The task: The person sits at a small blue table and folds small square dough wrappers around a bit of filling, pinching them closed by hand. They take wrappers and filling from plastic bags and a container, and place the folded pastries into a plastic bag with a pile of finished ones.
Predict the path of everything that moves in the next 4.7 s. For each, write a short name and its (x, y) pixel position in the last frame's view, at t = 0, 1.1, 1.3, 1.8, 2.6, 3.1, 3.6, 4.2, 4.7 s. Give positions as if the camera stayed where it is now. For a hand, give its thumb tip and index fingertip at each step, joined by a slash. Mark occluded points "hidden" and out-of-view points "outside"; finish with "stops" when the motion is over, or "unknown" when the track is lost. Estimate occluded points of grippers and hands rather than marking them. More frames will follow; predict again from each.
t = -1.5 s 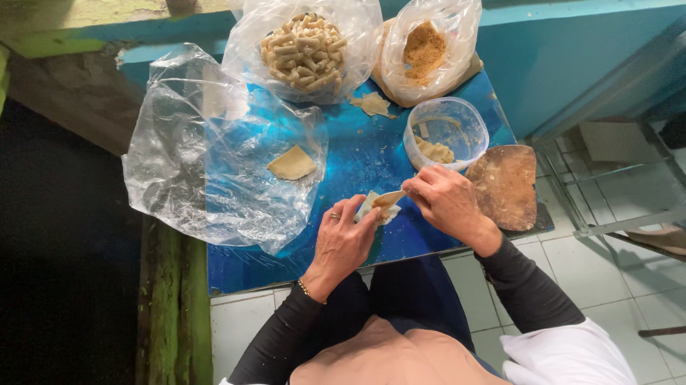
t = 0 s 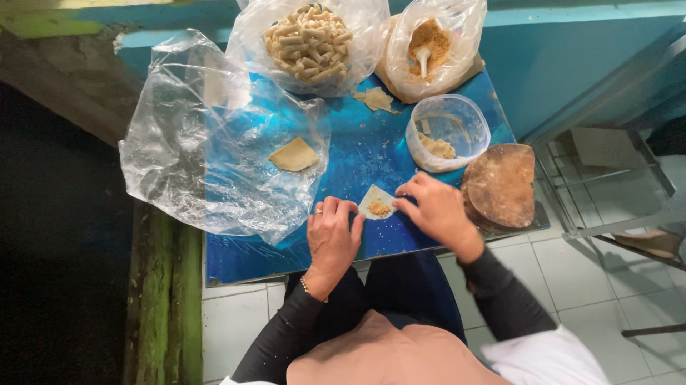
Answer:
small dough wrapper with filling: (377, 203) (375, 202) (373, 200) (374, 202) (373, 198) (371, 195) (369, 187) (315, 23) hidden
left hand: (362, 216)/(354, 211) (369, 212)/(367, 212) (367, 208)/(366, 206) (366, 203)/(364, 198) (366, 194)/(363, 194) (368, 200)/(365, 193) (370, 191)/(366, 185) (370, 185)/(369, 187) (380, 195)/(373, 192)
right hand: (395, 204)/(400, 195) (380, 225)/(379, 208) (380, 210)/(379, 206) (386, 210)/(379, 204) (379, 209)/(380, 204) (380, 201)/(381, 197) (376, 202)/(374, 180) (321, 29)/(314, 19) (314, 161)/(311, 160)

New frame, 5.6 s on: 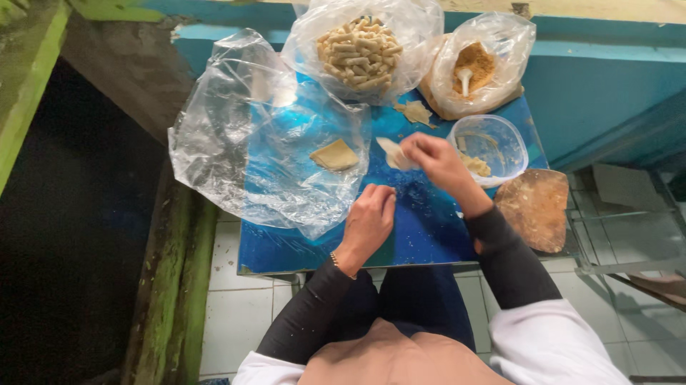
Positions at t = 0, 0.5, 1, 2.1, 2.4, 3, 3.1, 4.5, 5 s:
white plastic spoon: (464, 78) (464, 78) (464, 78) (464, 78) (464, 78) (464, 78) (466, 84) (469, 92) (489, 83)
small thin dough wrapper: (394, 154) (410, 217) (419, 222) stops
left hand: (392, 196)/(393, 194) (392, 233)/(393, 227) (394, 239)/(393, 231) (395, 238)/(392, 231) (396, 239)/(394, 231) (396, 242)/(395, 237) (397, 242)/(394, 238) (396, 243)/(393, 238) (393, 238)/(393, 231)
right hand: (406, 148)/(403, 152) (416, 227)/(414, 215) (467, 191)/(469, 182) (439, 213)/(419, 196) (434, 228)/(409, 212) (473, 90)/(475, 86) (459, 89)/(477, 84) (488, 84)/(474, 85) (504, 84)/(497, 80)

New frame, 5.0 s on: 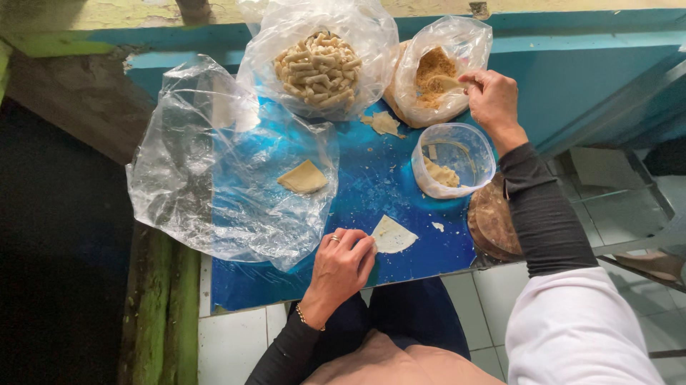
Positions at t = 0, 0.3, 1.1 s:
white plastic spoon: (452, 83) (452, 80) (443, 98)
right hand: (469, 81)/(462, 77) (468, 79)/(462, 77) (469, 97)/(459, 93)

